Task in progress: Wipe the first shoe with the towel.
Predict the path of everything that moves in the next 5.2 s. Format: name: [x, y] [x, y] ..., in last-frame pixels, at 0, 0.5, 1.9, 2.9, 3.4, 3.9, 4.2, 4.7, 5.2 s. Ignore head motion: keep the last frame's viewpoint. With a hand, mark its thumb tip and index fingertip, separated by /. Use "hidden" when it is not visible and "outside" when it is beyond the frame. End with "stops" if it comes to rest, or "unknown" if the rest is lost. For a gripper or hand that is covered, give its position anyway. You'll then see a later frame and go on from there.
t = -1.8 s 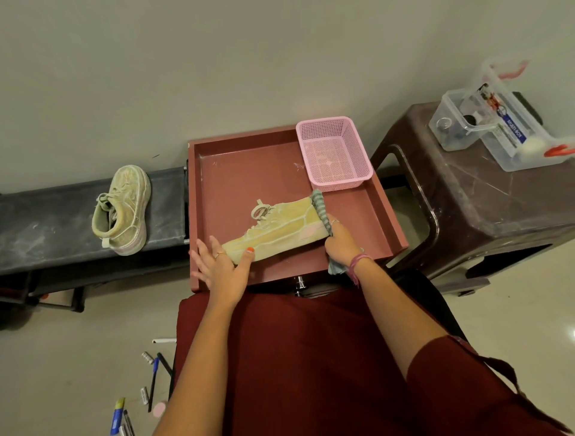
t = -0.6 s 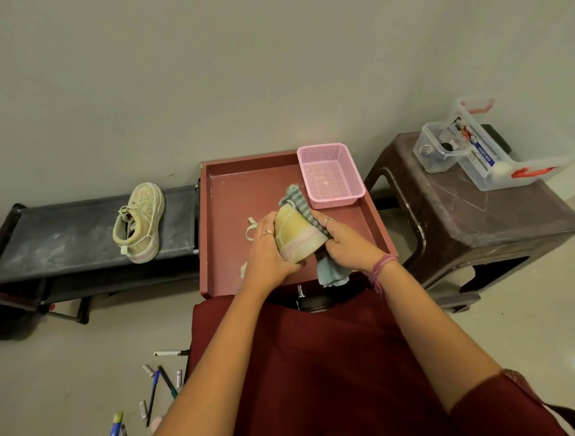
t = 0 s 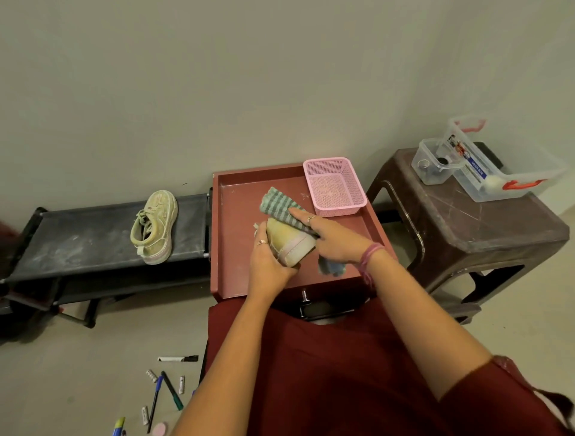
pale yellow sneaker: [287, 241] [282, 243] hidden [246, 268] [249, 271] [262, 262] [246, 264] [252, 266] [264, 260]
green striped towel: [296, 220] [297, 229] [292, 240] [254, 240] [246, 249] [281, 236] [265, 253] [280, 245] [289, 235]
left hand: [302, 268]/[279, 225] [293, 274]/[269, 232] [281, 253]/[272, 235] [268, 290]/[236, 238] [265, 291]/[237, 250] [278, 299]/[242, 249] [265, 294]/[226, 253] [271, 299]/[237, 259] [280, 296]/[247, 256]
right hand: [320, 241]/[290, 207] [312, 244]/[287, 214] [280, 262]/[278, 235] [276, 278]/[250, 237] [267, 277]/[242, 239] [304, 274]/[290, 234] [273, 289]/[255, 246] [291, 272]/[275, 237] [285, 245]/[278, 224]

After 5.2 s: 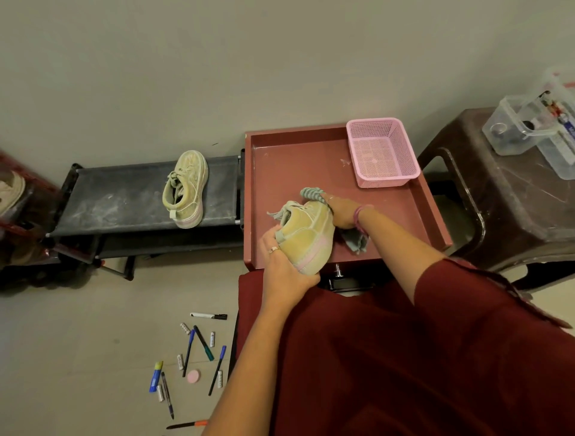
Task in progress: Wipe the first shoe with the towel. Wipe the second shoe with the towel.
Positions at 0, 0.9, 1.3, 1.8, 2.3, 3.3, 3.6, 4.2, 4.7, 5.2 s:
pale yellow sneaker: [303, 234] [300, 222] [220, 173] [218, 182] [220, 184] stops
pale yellow sneaker: [186, 189] [186, 189] [186, 189] [186, 189] [186, 189] [186, 189] [186, 187] [166, 197] [131, 180] [247, 185]
green striped towel: [329, 207] [358, 239] [324, 219] [326, 226] [320, 228] [323, 228] [325, 230] [326, 231] [344, 234] [359, 243]
left hand: [320, 275]/[285, 230] [297, 243]/[286, 247] [223, 210]/[215, 210] [216, 203]/[211, 199] [222, 209]/[215, 203] [186, 240]/[176, 202] [178, 229]/[177, 202] [169, 240]/[152, 211] [156, 222]/[113, 173] [258, 237]/[239, 174]
right hand: [325, 218]/[316, 194] [372, 252]/[357, 213] [339, 233]/[332, 200] [338, 237]/[333, 209] [330, 239]/[325, 212] [331, 238]/[330, 211] [334, 239]/[332, 214] [334, 234]/[331, 219] [352, 229]/[341, 221] [367, 244]/[360, 228]

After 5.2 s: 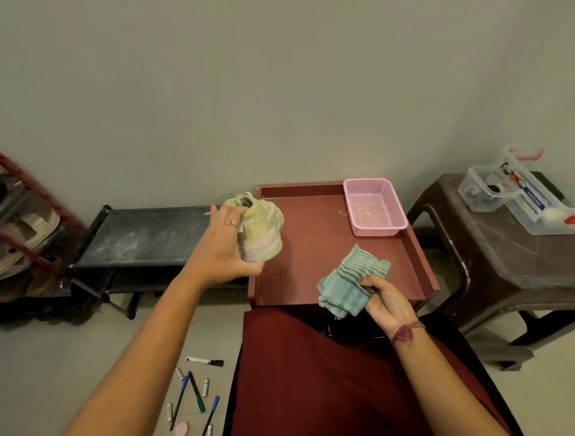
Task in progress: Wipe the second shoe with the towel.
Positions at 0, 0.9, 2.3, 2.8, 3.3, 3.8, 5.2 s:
pale yellow sneaker: [257, 226] [334, 250] [338, 245] [322, 245] [327, 244] [332, 247] [326, 247]
green striped towel: [352, 280] [360, 256] [346, 221] [328, 226] [334, 243] [344, 261] [342, 255]
left hand: [264, 267]/[253, 215] [341, 279]/[329, 228] [360, 273]/[336, 231] [337, 261]/[328, 238] [336, 271]/[331, 247] [327, 265]/[339, 265] [337, 275]/[331, 247]
right hand: [357, 280]/[353, 268] [362, 249]/[349, 242] [349, 236]/[337, 236] [322, 237]/[321, 216] [335, 260]/[329, 237] [348, 284]/[337, 256] [338, 273]/[330, 248]

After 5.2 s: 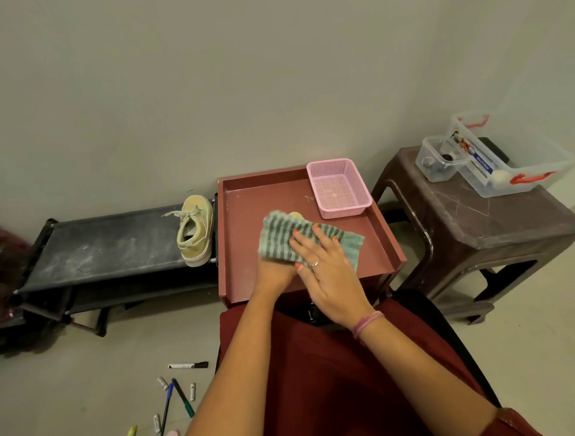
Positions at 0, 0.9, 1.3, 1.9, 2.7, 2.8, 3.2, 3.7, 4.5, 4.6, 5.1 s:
pale yellow sneaker: [289, 236] [278, 237] [278, 246] [308, 227] [278, 249] [274, 251] [286, 250] [290, 248] [290, 251] [286, 249] [291, 248]
green striped towel: [305, 242] [283, 213] [284, 226] [325, 214] [298, 235] [293, 238] [312, 242] [291, 250] [303, 230] [298, 238] [314, 228]
left hand: [305, 262]/[296, 235] [301, 262]/[273, 227] [300, 269]/[268, 233] [329, 256]/[302, 218] [293, 275]/[266, 230] [294, 275]/[267, 233] [303, 275]/[270, 232] [299, 275]/[271, 246] [302, 280]/[278, 243] [293, 274]/[273, 244] [298, 277]/[272, 241]
right hand: [303, 260]/[293, 236] [286, 225]/[275, 226] [280, 222]/[278, 238] [328, 212]/[318, 220] [294, 245]/[289, 230] [287, 252]/[283, 232] [310, 253]/[310, 240] [293, 260]/[284, 241] [290, 226]/[285, 238] [278, 244]/[270, 235] [320, 228]/[314, 225]

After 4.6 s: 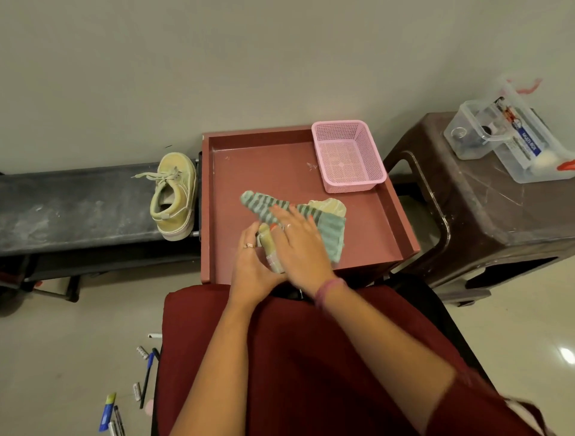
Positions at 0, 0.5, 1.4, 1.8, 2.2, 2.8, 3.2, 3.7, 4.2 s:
pale yellow sneaker: [286, 234] [292, 232] [287, 229] [289, 228] [291, 228] [299, 231] [294, 233] stops
green striped towel: [301, 221] [320, 207] [311, 237] [349, 265] [336, 208] [345, 208] [312, 219] [321, 220] [316, 215]
left hand: [292, 264]/[269, 226] [298, 268]/[268, 223] [296, 265]/[264, 222] [293, 264]/[255, 214] [291, 266]/[264, 218] [296, 266]/[276, 220] [298, 266]/[274, 220] [298, 265]/[275, 219] [304, 264]/[278, 219]
right hand: [276, 228]/[266, 214] [328, 210]/[320, 204] [311, 256]/[313, 215] [350, 242]/[330, 229] [345, 220]/[338, 200] [347, 216]/[345, 190] [318, 241]/[308, 201] [317, 238]/[308, 201] [311, 233]/[300, 196]

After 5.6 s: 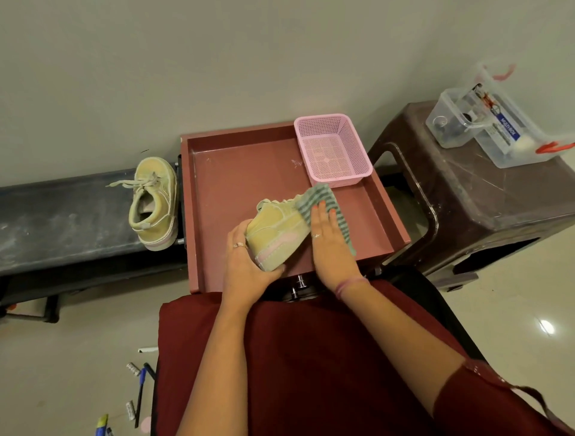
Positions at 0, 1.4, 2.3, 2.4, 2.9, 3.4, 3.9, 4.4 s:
green striped towel: [324, 214] [326, 197] [311, 211] [330, 197] [337, 209] [307, 225] [339, 212] [342, 218]
left hand: [285, 269]/[257, 223] [282, 266]/[255, 218] [284, 264]/[259, 218] [284, 263]/[262, 217] [275, 264]/[236, 207] [281, 249]/[249, 213] [287, 259]/[257, 216] [284, 256]/[256, 214]
right hand: [326, 238]/[322, 205] [327, 219]/[320, 181] [316, 236]/[305, 200] [332, 214]/[325, 185] [339, 222]/[332, 184] [291, 249]/[282, 214] [329, 220]/[322, 193] [334, 250]/[342, 204]

